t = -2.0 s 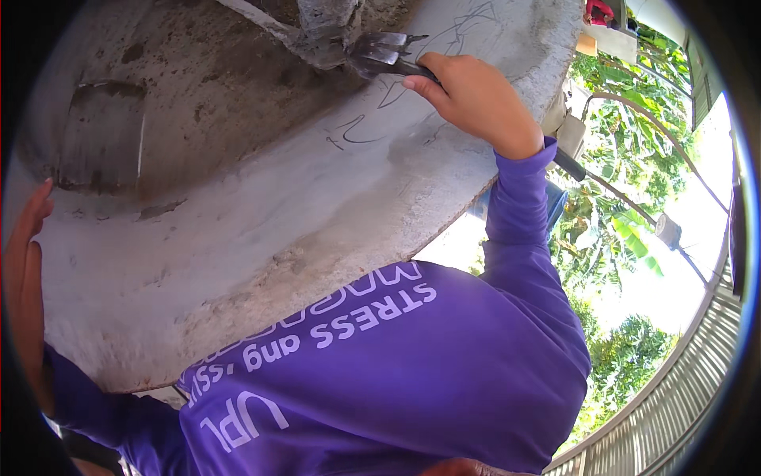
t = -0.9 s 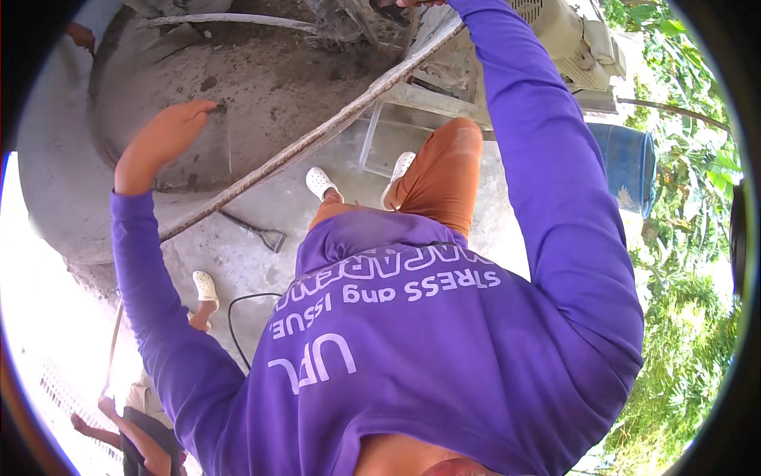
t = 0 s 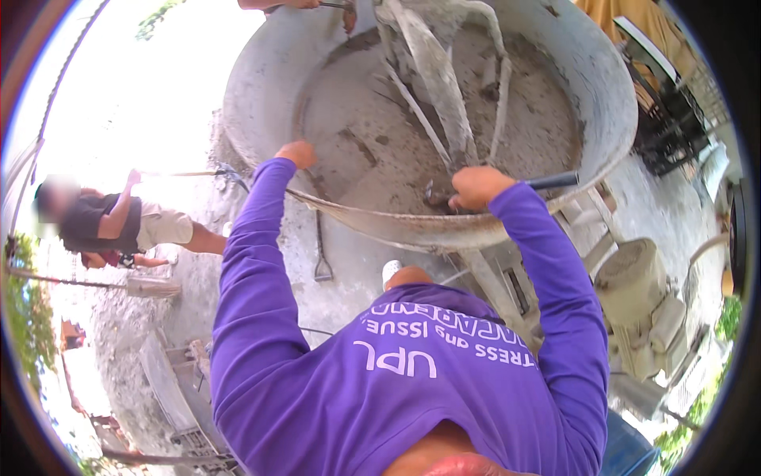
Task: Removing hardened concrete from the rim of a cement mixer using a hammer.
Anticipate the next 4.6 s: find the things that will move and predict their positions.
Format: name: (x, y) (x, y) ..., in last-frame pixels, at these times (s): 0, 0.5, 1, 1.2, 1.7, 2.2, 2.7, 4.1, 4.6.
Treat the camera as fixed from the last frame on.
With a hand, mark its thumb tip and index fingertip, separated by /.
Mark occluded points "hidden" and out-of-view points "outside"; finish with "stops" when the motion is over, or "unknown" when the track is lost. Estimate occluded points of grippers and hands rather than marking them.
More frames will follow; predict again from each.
claw hammer with dark metal handle: (499, 188) (511, 201) (519, 184) (514, 155) (524, 167) (509, 159) (505, 152) (531, 181) (538, 184)
left hand: (309, 159)/(305, 161) (343, 165)/(340, 167) (371, 133)/(375, 134) (402, 102)/(418, 99) (393, 151)/(396, 152) (385, 158)/(388, 161) (386, 150)/(380, 158) (374, 160)/(378, 164) (375, 154)/(379, 156)
right hand: (457, 206)/(467, 193) (467, 215)/(484, 209) (480, 199)/(493, 187) (495, 172)/(498, 157) (516, 177)/(521, 169) (517, 166)/(512, 162) (503, 171)/(503, 177) (522, 181)/(528, 183) (523, 195)/(535, 194)

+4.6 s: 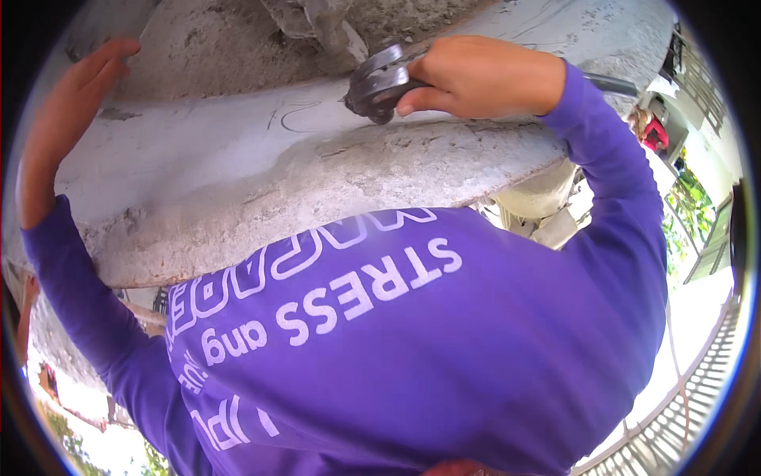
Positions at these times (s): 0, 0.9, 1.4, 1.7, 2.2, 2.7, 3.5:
claw hammer with dark metal handle: (446, 81) (481, 49) (504, 51) (496, 45) (500, 43) (497, 41) (494, 37)
left hand: (109, 63)/(125, 46) (163, 46)/(189, 28) (158, 53)/(177, 38) (155, 52)/(173, 38) stops
right hand: (407, 104)/(433, 88) (376, 109)/(400, 69) (386, 87)/(416, 56) (384, 93)/(409, 63) stops

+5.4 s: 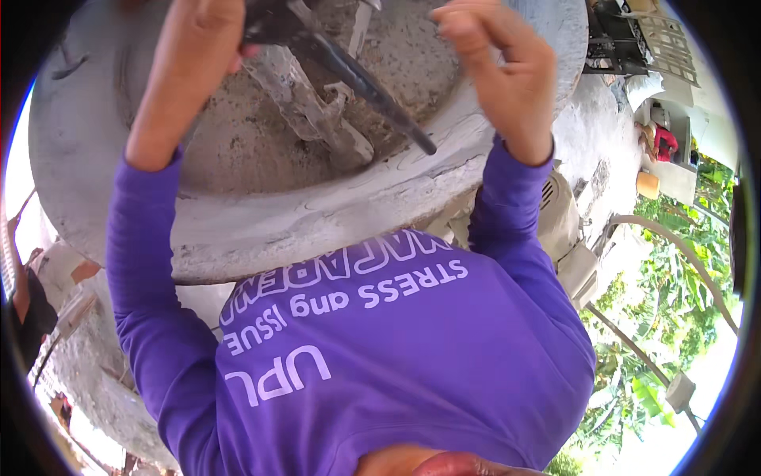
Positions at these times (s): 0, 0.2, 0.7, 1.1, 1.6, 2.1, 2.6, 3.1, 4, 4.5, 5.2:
claw hammer with dark metal handle: (333, 59) (276, 64) (243, 169) (286, 176) (260, 229) (269, 246) (324, 195) (351, 184) (310, 192) (342, 175) (283, 212)
left hand: outside outside (52, 134)/(112, 119) (96, 151)/(163, 133) (51, 376)/(70, 289) (60, 365)/(90, 279) (115, 288)/(175, 232) (225, 232)/(256, 198) (104, 237)/(185, 189) (140, 210)/(218, 169) (57, 325)/(117, 215)
right hand: (471, 29)/(461, 32) (584, 101)/(553, 91) (562, 106)/(537, 97) (565, 98)/(537, 99) (320, 225)/(307, 198) (317, 253)/(312, 233) (371, 203)/(365, 182) (383, 187)/(383, 173) (353, 198)/(347, 177) (386, 172)/(381, 158) (349, 203)/(347, 190)

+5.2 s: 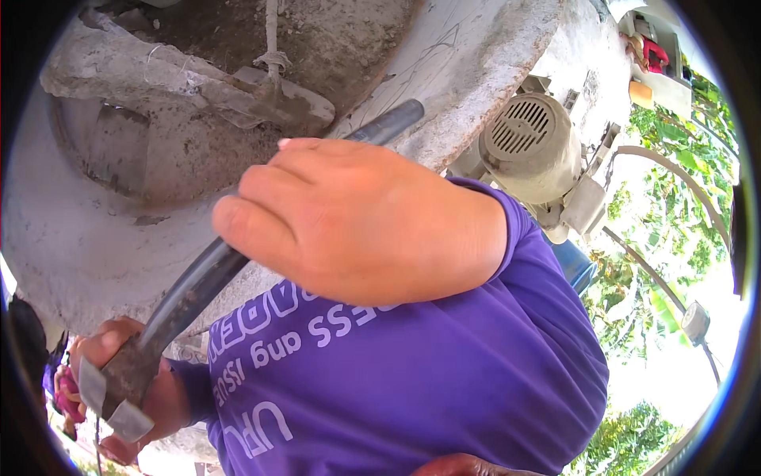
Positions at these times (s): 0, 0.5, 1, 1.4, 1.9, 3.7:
claw hammer with dark metal handle: (220, 264) (209, 305) (194, 256) (123, 116) (132, 136) (203, 81)
left hand: (97, 438)/(90, 319) (124, 447)/(106, 358) (60, 411)/(62, 313) unknown
right hand: (283, 236)/(275, 224) (271, 276)/(250, 259) (252, 250)/(257, 224) (129, 179)/(187, 162) (146, 213)/(186, 188) (144, 157)/(191, 158)

